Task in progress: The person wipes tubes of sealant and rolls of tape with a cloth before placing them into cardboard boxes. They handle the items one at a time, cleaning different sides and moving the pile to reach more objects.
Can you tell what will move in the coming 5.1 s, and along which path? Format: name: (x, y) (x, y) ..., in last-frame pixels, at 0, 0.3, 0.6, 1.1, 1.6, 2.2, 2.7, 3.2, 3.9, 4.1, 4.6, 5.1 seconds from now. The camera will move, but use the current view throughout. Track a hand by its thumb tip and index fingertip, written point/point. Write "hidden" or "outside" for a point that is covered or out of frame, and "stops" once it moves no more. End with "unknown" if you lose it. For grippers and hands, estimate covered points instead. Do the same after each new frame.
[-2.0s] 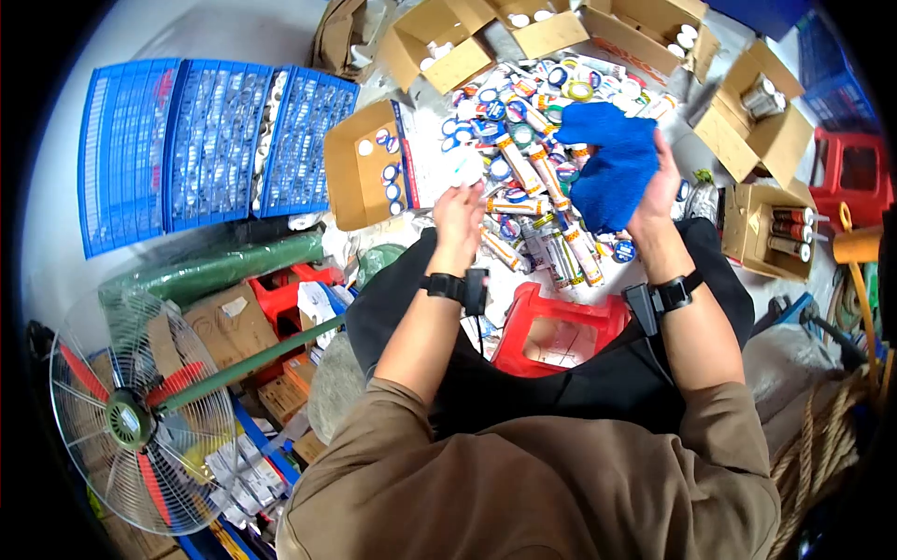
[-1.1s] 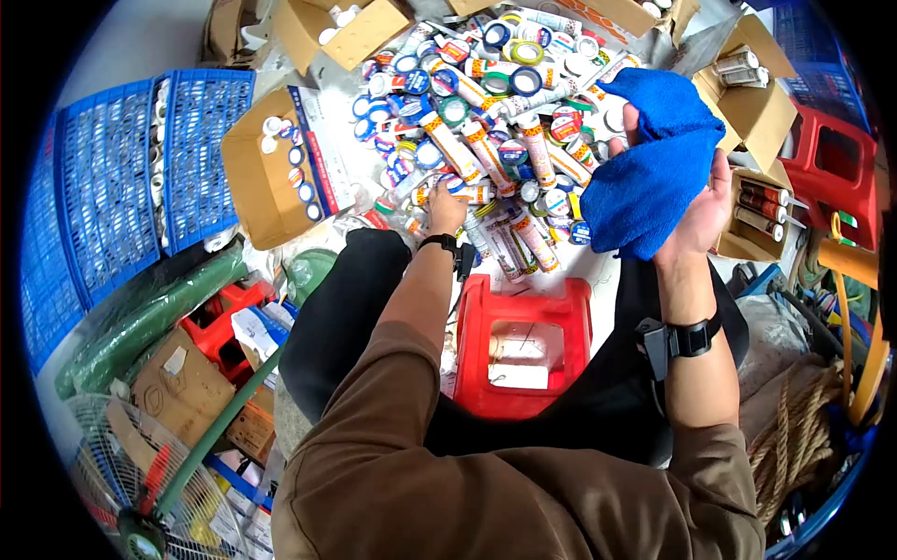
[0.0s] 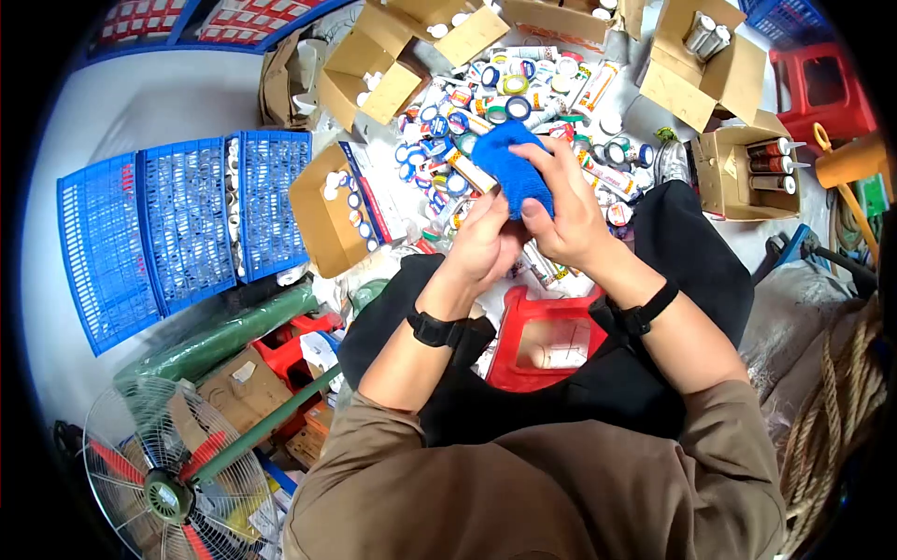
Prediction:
blue cloth: (513, 165) (537, 155) (543, 167) (581, 193) (559, 212) (528, 188) (594, 133) (603, 113) (486, 209) (517, 267) (565, 299) (562, 232)
tape roll with blue and white label: (519, 202) (549, 199) (502, 162) (564, 181) (513, 181) (357, 232) hidden hidden hidden hidden hidden hidden
white and orange sealant tube: (469, 171) (469, 171) (469, 171) (469, 171) (469, 171) (469, 171) (469, 171) (476, 175) (463, 226) (465, 257) (553, 227) (514, 245)
left hand: (502, 183)/(526, 162) (510, 190)/(542, 169) (542, 194)/(498, 146) (577, 212)/(563, 126) (475, 159)/(506, 149) (347, 239)/(366, 232) (457, 191)/(446, 194) (466, 160)/(449, 155) (479, 225)/(449, 211) (485, 257)/(446, 222) (488, 251)/(503, 222) (475, 248)/(471, 220)
right hand: (515, 197)/(519, 144) (566, 138)/(560, 142) (569, 148)/(541, 129) (607, 147)/(558, 138) (587, 138)/(537, 190) (538, 126)/(526, 169) (643, 103)/(591, 88) (646, 105)/(598, 80) (489, 253)/(479, 187) (491, 285)/(495, 202) (544, 266)/(540, 206) (587, 164)/(582, 149)

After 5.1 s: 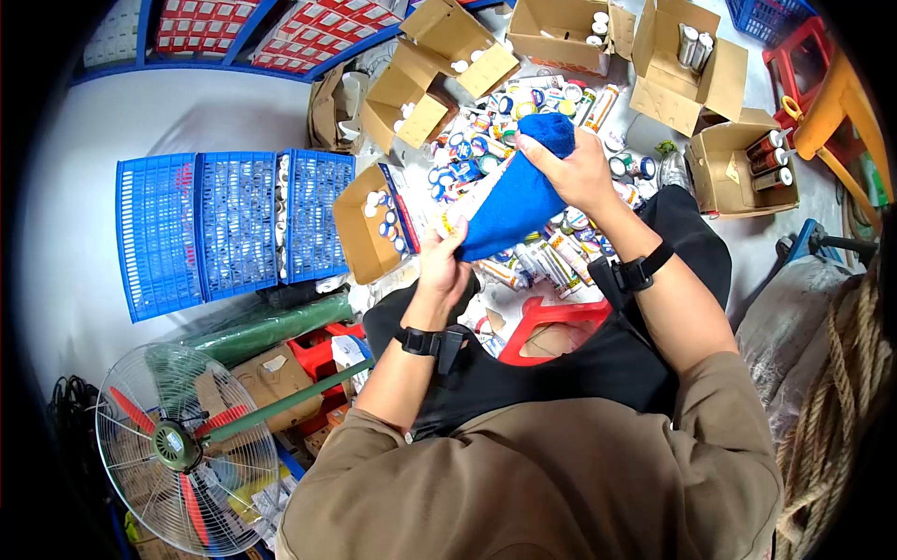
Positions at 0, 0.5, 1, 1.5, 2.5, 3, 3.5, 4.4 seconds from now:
blue cloth: (516, 193) (524, 239) (488, 224) (483, 227) (545, 251) (513, 221) (505, 201) (504, 229)
white and orange sealant tube: (476, 199) (465, 225) (462, 220) (436, 212) (484, 247) (479, 191) (449, 214) (404, 221)
left hand: (461, 215)/(461, 199) (458, 231)/(437, 204) (467, 210)/(454, 189) (419, 197)/(378, 173) (506, 251)/(504, 211) (518, 216)/(496, 194) (408, 177)/(438, 159) (351, 181)/(404, 164)
right hand: (524, 140)/(527, 134) (502, 174)/(521, 176) (473, 247)/(484, 205) (465, 256)/(481, 212) (492, 186)/(487, 165) (536, 150)/(494, 134) (474, 245)/(464, 212) (514, 206)/(490, 186)

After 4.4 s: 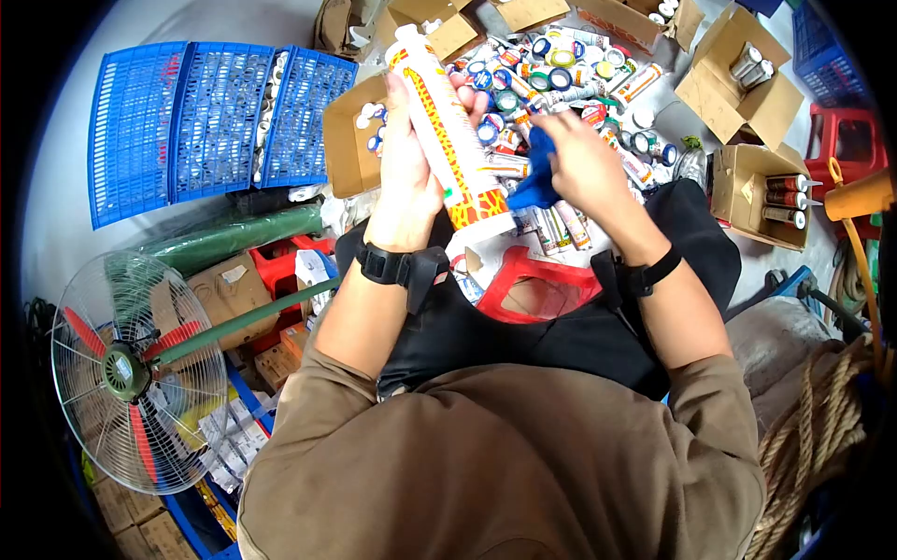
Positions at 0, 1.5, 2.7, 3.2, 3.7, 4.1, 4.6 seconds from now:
blue cloth: (538, 174) (529, 176) (375, 136) (419, 95) (448, 70) (453, 67) (459, 64)
white and orange sealant tube: (444, 133) (496, 166) (366, 58) (423, 60) (467, 57) (471, 49) (474, 56)
left hand: (381, 70)/(453, 66) (499, 156)/(506, 125) (373, 104)/(392, 80) (425, 74)/(435, 80) (462, 75)/(459, 79) (470, 56)/(468, 69) (472, 65)/(469, 76)
right hand: (556, 152)/(535, 122) (489, 146)/(488, 111) (342, 16)/(367, 15) outside outside outside outside

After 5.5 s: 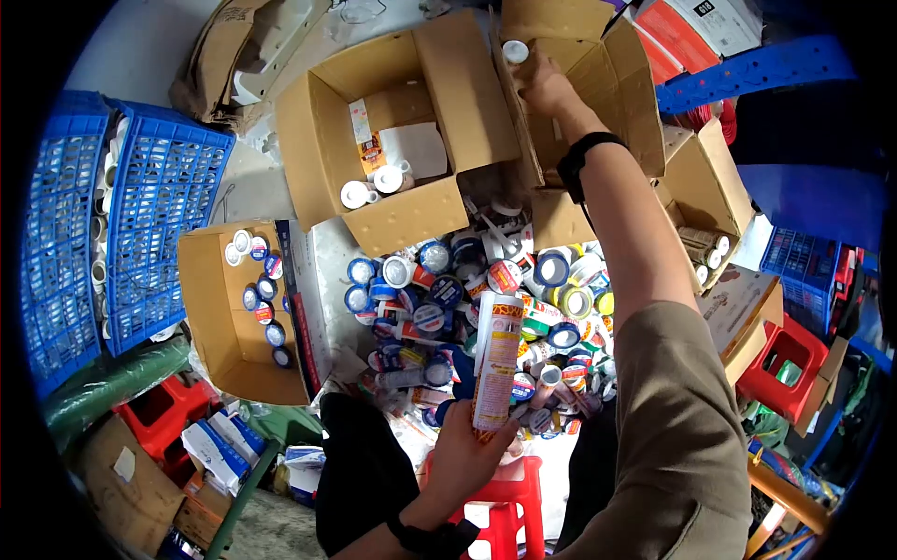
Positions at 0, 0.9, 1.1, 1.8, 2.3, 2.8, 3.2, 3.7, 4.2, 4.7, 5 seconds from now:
blue cloth: (460, 371) (455, 383) (451, 379) (452, 396) (465, 347) (459, 365) (450, 374) (463, 372) (473, 415) (449, 431) (447, 464)
white and orange sealant tube: (496, 363) (491, 371) (487, 373) (495, 372) (543, 372) (590, 83) (561, 73) (554, 69) hidden hidden hidden
white-capped sealant tube: hidden (551, 86) (545, 78) (533, 61) stops
left hand: (512, 421)/(487, 410) (505, 425)/(484, 412) (504, 429)/(478, 417) (510, 428)/(482, 409) (516, 410)/(484, 382) (473, 408)/(468, 388) (461, 423)/(459, 393) (483, 422)/(484, 390) (490, 451)/(488, 426) (463, 479)/(466, 452) (459, 500)/(464, 475)
right hand: (518, 82)/(536, 38) (555, 87)/(577, 81) (549, 77)/(564, 74) (541, 69)/(553, 45) (578, 343)/(553, 265) (591, 66)/(608, 56) (567, 60)/(586, 60) (560, 65)/(586, 55) (554, 323)/(556, 296) (518, 317)/(524, 294) (551, 354)/(550, 347)

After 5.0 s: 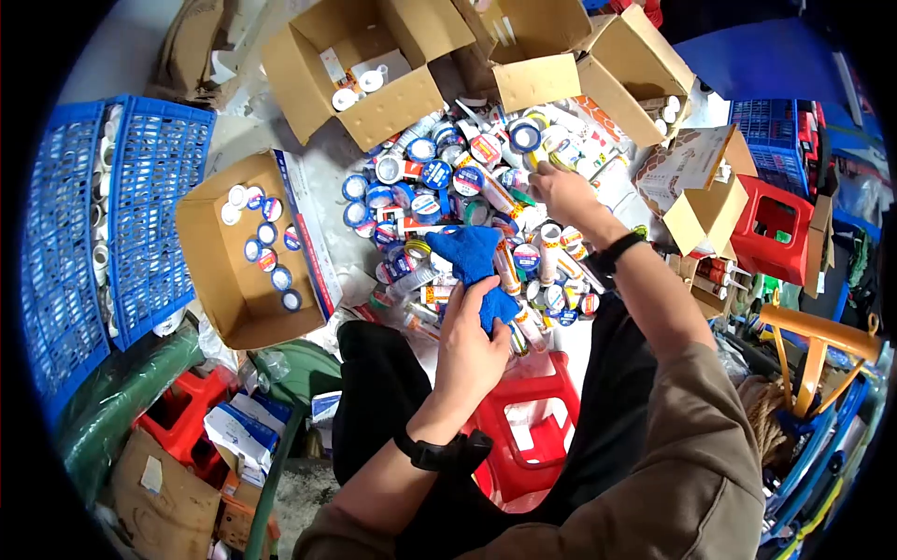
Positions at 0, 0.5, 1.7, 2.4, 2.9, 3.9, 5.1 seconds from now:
blue cloth: (474, 269) (535, 427) outside outside outside outside outside
white and orange sealant tube: (538, 171) (732, 404) outside outside outside hidden outside
left hand: (496, 315)/(493, 276) (534, 431)/(521, 396) outside unknown
right hand: (542, 190)/(540, 187) (748, 405)/(775, 386) outside outside outside unknown

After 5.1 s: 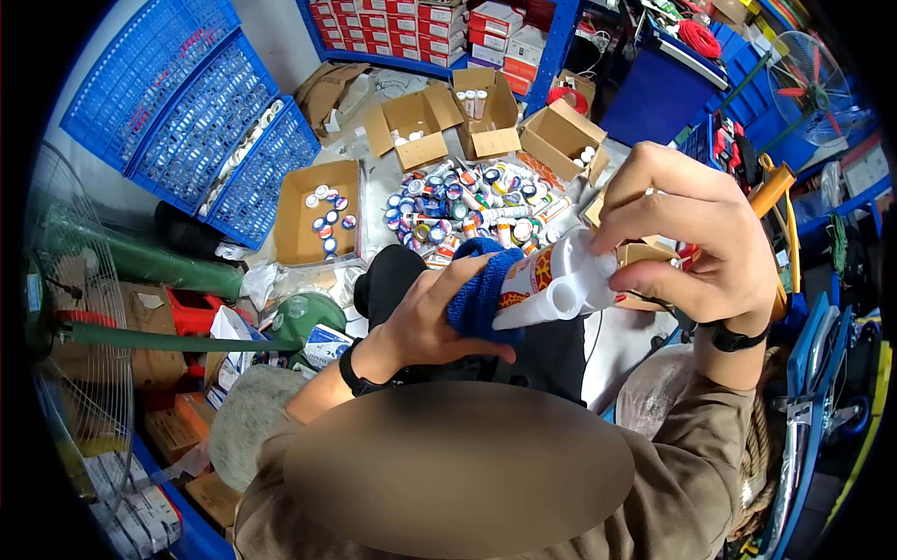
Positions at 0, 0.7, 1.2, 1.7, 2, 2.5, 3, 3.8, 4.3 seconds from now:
blue cloth: (481, 291) (486, 299) (479, 272) (433, 186) (469, 226) (446, 237) (466, 276) (475, 251) (464, 182)
white and orange sealant tube: (544, 280) (536, 273) (569, 228) (453, 190) (458, 190) (542, 194) (550, 209) (543, 203) (505, 77)
left hand: (510, 359)/(505, 257) (510, 334)/(509, 256) (512, 296)/(493, 224) (382, 186)/(426, 157) (464, 214)/(484, 197) (393, 216)/(457, 216) (431, 259)/(495, 247) (469, 241)/(503, 241) (466, 172)/(474, 174)
right hand: (620, 287)/(615, 237) (541, 255)/(531, 222) (652, 165)/(627, 172) (517, 236)/(500, 227) (515, 231)/(527, 214) (633, 138)/(599, 160) (642, 138)/(606, 111) (594, 152)/(587, 105) (514, 72)/(518, 50)

